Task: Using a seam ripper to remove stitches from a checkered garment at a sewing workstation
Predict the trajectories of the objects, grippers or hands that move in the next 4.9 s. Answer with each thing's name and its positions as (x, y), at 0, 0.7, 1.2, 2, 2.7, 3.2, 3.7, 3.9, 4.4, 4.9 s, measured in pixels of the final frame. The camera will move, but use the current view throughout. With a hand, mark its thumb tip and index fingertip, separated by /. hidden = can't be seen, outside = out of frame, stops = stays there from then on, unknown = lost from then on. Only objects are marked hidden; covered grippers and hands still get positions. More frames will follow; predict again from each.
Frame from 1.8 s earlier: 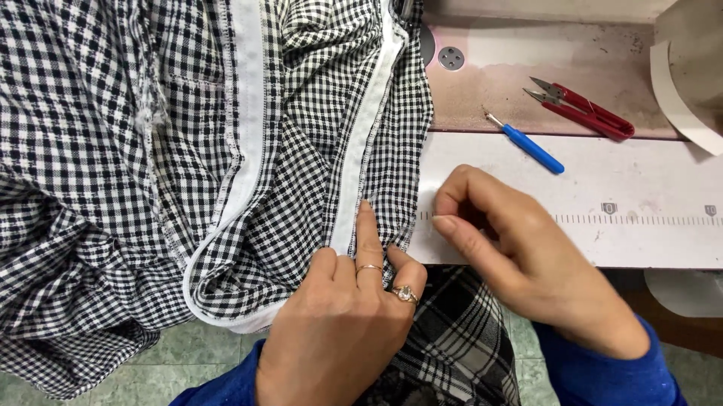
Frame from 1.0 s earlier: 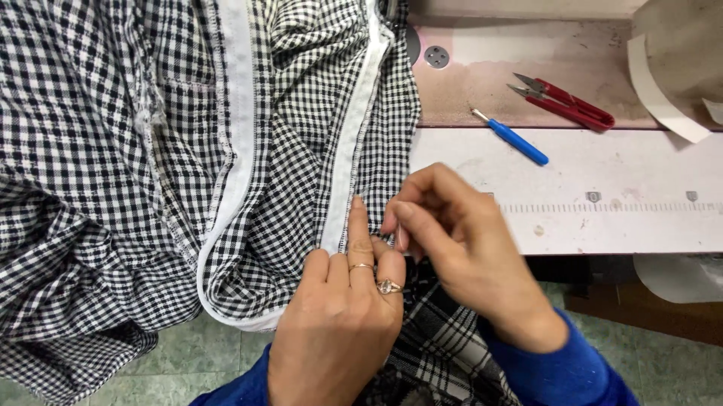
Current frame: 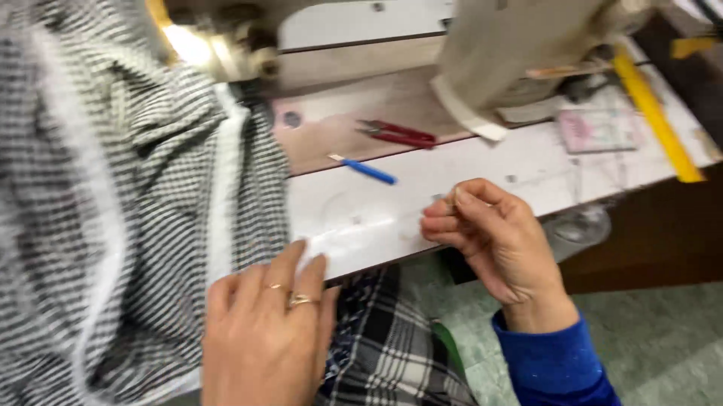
black and white checkered garment: (124, 220) (124, 220) (124, 220) (124, 220) (124, 220) (124, 220) (124, 220) (124, 220) (124, 220) (39, 145)
left hand: (332, 283)/(321, 256) (567, 189)/(555, 193) (522, 230)/(518, 226) (521, 227)/(553, 211) (567, 171)/(579, 169) (568, 191)/(586, 165) (500, 233)/(497, 223) (423, 265)/(389, 257) (192, 182)/(248, 138) (171, 200)/(201, 169)
right hand: (461, 198)/(454, 201) (672, 217)/(592, 193) (699, 222)/(627, 216) (679, 210)/(625, 209) (671, 185)/(655, 182) (600, 181)/(598, 183) (617, 176)/(621, 170) (669, 169)/(665, 155) (387, 150)/(375, 148) (306, 144)/(275, 132)

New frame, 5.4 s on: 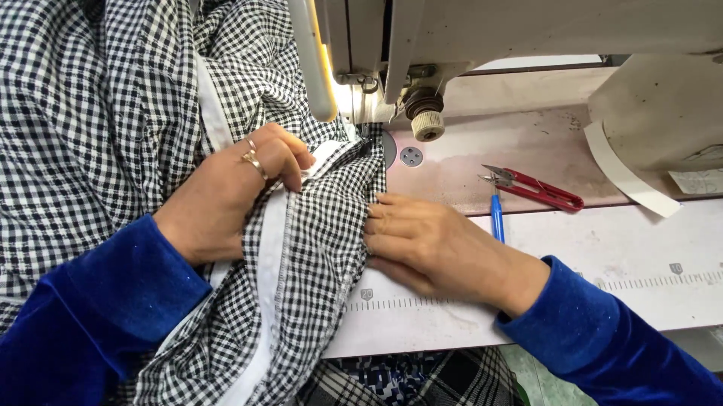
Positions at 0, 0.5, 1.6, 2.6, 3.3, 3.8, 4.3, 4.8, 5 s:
black and white checkered garment: (186, 169) (202, 153) (223, 144) (232, 149) (214, 151) (208, 151) (212, 156) (209, 159) (209, 152)
left hand: (293, 207)/(291, 191) (331, 193)/(353, 168) (349, 197)/(365, 181) (361, 220)/(373, 205) (356, 225)/(378, 211) (346, 231)/(382, 210) (338, 247)/(383, 206) (341, 230)/(388, 209) (345, 222)/(385, 205)
right hand: (363, 258)/(368, 252) (378, 272)/(355, 254) (377, 270)/(394, 279) (384, 268)/(387, 276) (405, 196)/(393, 217) (407, 135)/(420, 133) (412, 205)/(429, 184) (405, 127)/(410, 101) (410, 119)/(413, 98)

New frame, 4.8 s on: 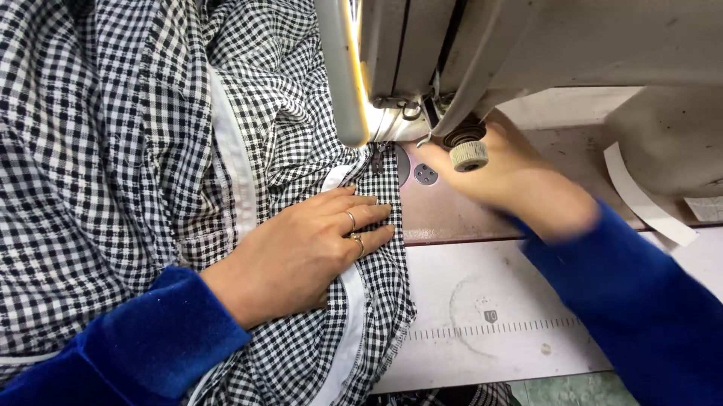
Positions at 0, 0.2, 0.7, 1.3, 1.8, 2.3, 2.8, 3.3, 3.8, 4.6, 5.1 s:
black and white checkered garment: (203, 186) (203, 180) (207, 179) (206, 188) (200, 198) (223, 190) (229, 189) (236, 190) (236, 191) (212, 182) (214, 189)
left hand: (343, 253)/(394, 231) (349, 245)/(392, 227) (354, 239)/(387, 222) (363, 244)/(382, 236) (321, 255)/(361, 248) (368, 243)/(388, 226) (378, 267)/(397, 255) (381, 269)/(398, 253) (377, 272)/(393, 257) (343, 298)/(398, 251) (336, 306)/(391, 253)
right hand: (412, 143)/(413, 114) (417, 135)/(417, 110) (420, 131)/(421, 119) (465, 176)/(469, 176) (426, 281)/(418, 287) (388, 310)/(412, 312) (409, 303)/(435, 305) (404, 306)/(439, 307) (401, 309)/(436, 307) (425, 159)/(427, 158) (430, 155)/(424, 150)

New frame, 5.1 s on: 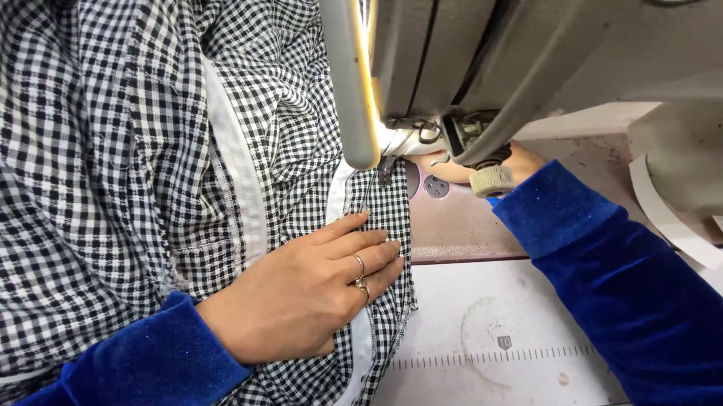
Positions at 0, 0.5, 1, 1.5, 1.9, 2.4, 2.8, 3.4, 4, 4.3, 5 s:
black and white checkered garment: (209, 197) (212, 210) (203, 219) (159, 252) (99, 336) (114, 297) (118, 233) (122, 242) (129, 235) (135, 235) (136, 236)
blue seam ripper: (494, 202) (494, 202) (494, 202) (494, 202) (494, 202) (494, 202) (494, 202) (494, 202) (481, 194) (476, 191) (462, 224)
left hand: (342, 322)/(401, 265) (335, 315)/(403, 252) (334, 302)/(394, 266) outside/(316, 368) (218, 397)/(231, 375) (171, 391)/(151, 374) (184, 305)/(146, 319) (280, 335)/(235, 333) (336, 258)/(293, 241) (315, 236)/(294, 199) (303, 226)/(302, 210)
right hand: (440, 157)/(433, 151) (458, 184)/(446, 173) (487, 223)/(511, 234) (434, 270)/(411, 261) (440, 262)/(425, 251) (382, 392)/(356, 340) outside/(313, 404) (441, 257)/(422, 244) (442, 206)/(422, 197) (463, 191)/(460, 180) (439, 219)/(420, 208)

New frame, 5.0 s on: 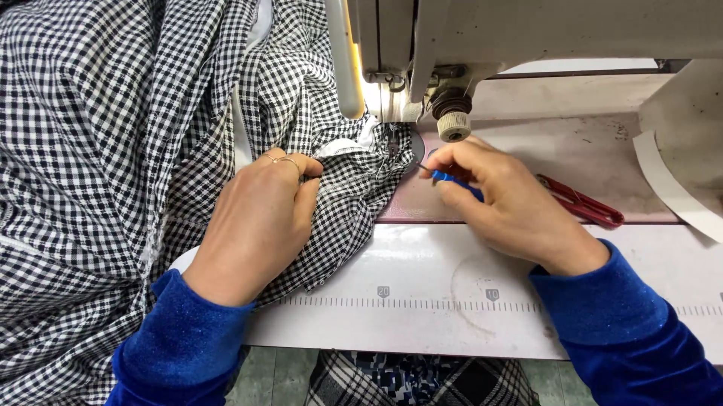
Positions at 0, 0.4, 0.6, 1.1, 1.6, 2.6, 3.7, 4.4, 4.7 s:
black and white checkered garment: (186, 175) (186, 173) (188, 173) (188, 171) (194, 167) (197, 174) (206, 179) (205, 180) (210, 179)
blue seam ripper: (454, 183) (413, 204) (399, 207) (423, 200) (454, 164) (410, 162) (413, 182) (425, 195) (415, 200)
left hand: (314, 183)/(318, 174) (328, 183)/(332, 180) (331, 193)/(333, 184) (325, 204)/(325, 199) (321, 197)/(336, 189) (344, 184)/(353, 186) (339, 209)/(343, 199) (363, 211)/(349, 212) (361, 206)/(350, 210)
right hand: (440, 184)/(423, 175) (375, 210)/(374, 215) (357, 223)/(371, 221) (388, 213)/(378, 211) (419, 161)/(413, 173) (409, 157)/(413, 202) (394, 178)/(376, 183) (394, 193)/(390, 198) (391, 206)/(391, 212)

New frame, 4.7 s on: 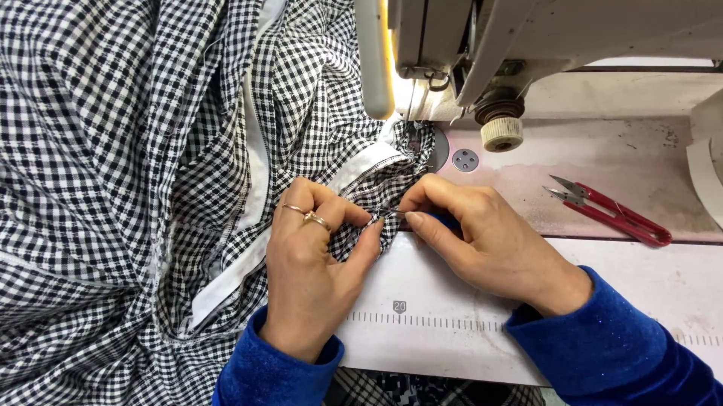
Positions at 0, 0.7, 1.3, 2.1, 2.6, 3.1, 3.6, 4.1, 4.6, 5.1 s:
black and white checkered garment: (206, 186) (207, 187) (208, 186) (210, 184) (214, 182) (213, 184) (202, 192) (194, 207) (196, 197) (202, 186)
blue seam ripper: (441, 219) (437, 217) (436, 215) (436, 215) (438, 217) (429, 217) (423, 226) (432, 211) (427, 214) (426, 216)
left hand: (375, 218)/(362, 223) (375, 217)/(360, 223) (373, 217)/(361, 220) (371, 212)/(368, 223) (372, 212)/(367, 220) (378, 215)/(372, 224) (376, 223)/(373, 234) (373, 262)/(376, 269) (394, 245)/(371, 246) (382, 242)/(368, 241)
right hand: (407, 218)/(407, 224) (408, 214)/(407, 220) (407, 214)/(405, 218) (407, 214)/(405, 218) (408, 214)/(406, 218) (402, 218)/(398, 217) (390, 212)/(391, 204) (400, 220)/(385, 188) (401, 215)/(405, 218) (399, 218)/(406, 221)

